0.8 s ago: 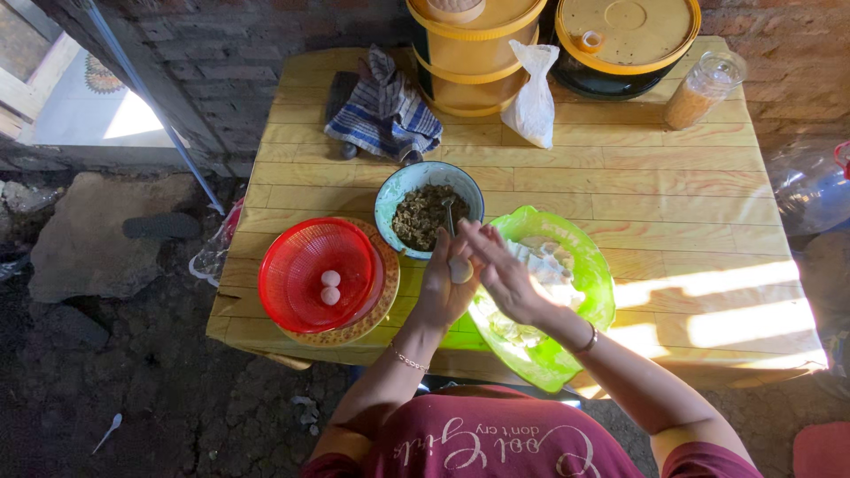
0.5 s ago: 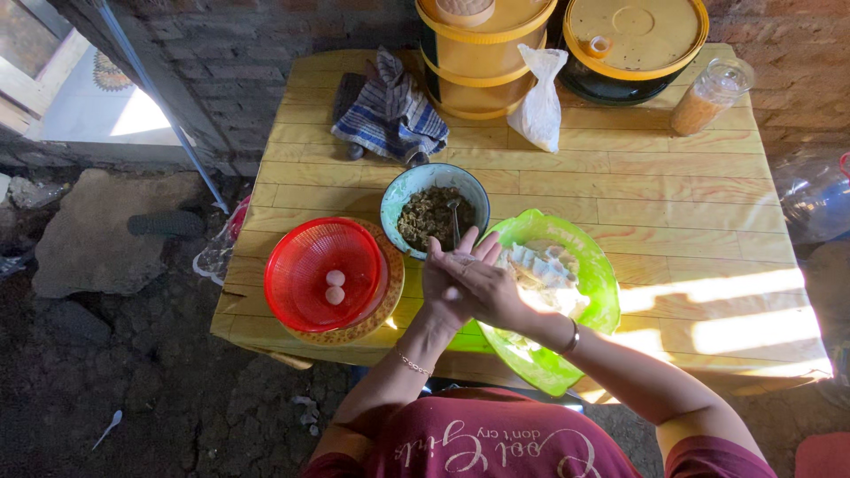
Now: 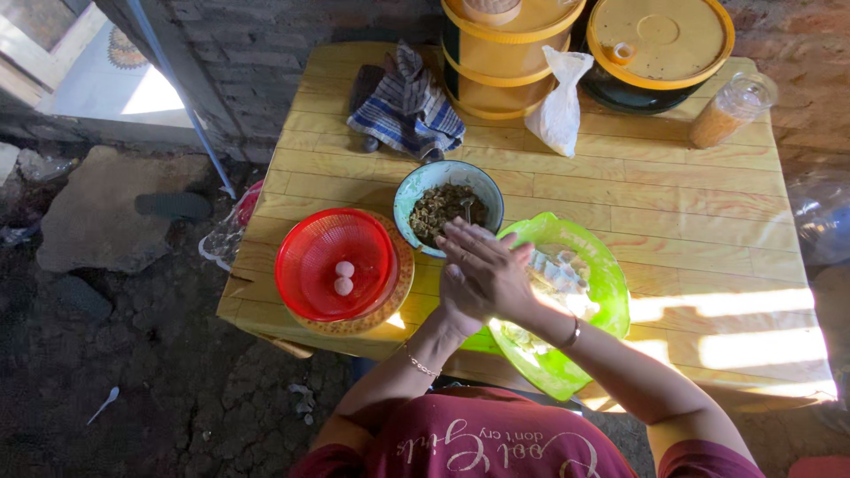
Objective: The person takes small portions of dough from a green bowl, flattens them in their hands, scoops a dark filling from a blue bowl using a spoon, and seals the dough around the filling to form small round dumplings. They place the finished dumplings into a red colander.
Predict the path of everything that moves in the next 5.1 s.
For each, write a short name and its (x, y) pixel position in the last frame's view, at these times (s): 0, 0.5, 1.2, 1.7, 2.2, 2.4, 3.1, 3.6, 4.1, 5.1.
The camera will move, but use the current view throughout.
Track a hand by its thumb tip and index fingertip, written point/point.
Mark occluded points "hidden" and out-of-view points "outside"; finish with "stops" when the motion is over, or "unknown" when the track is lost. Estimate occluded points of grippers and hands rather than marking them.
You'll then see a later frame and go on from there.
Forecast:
small round white dumpling: hidden hidden hidden hidden (483, 273) hidden hidden hidden (450, 271) (365, 263)
left hand: (441, 235)/(501, 237) (429, 238)/(468, 221) (412, 234)/(456, 211) (455, 236)/(475, 203) (440, 229)/(487, 206) (422, 227)/(473, 207) (411, 229)/(456, 206) (433, 235)/(475, 221) (430, 240)/(469, 218) (393, 270)/(386, 266)
right hand: (453, 281)/(447, 253) (432, 290)/(415, 263) (434, 295)/(422, 268) (463, 278)/(458, 228) (495, 249)/(467, 209) (446, 266)/(439, 252) (448, 276)/(440, 257) (444, 286)/(430, 255) (485, 264)/(459, 223) (505, 218)/(483, 208)

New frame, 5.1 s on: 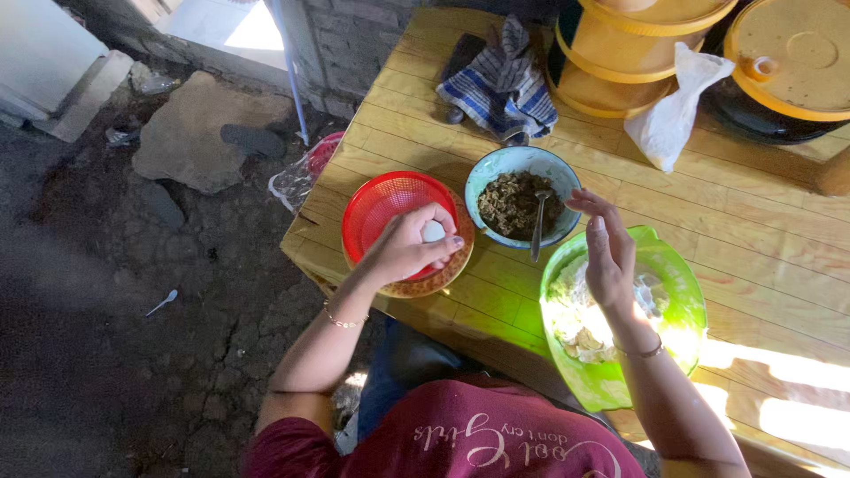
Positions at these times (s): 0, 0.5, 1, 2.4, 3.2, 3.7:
left hand: (458, 246)/(451, 240) (414, 248)/(414, 245) (459, 239)/(455, 219) (580, 290)/(589, 276) (578, 291)/(588, 276) (588, 296)/(601, 296)
right hand: (597, 220)/(571, 204) (593, 216)/(578, 208) (651, 267)/(645, 260) (595, 363)/(568, 324) (571, 339)/(581, 324) (587, 342)/(586, 323)

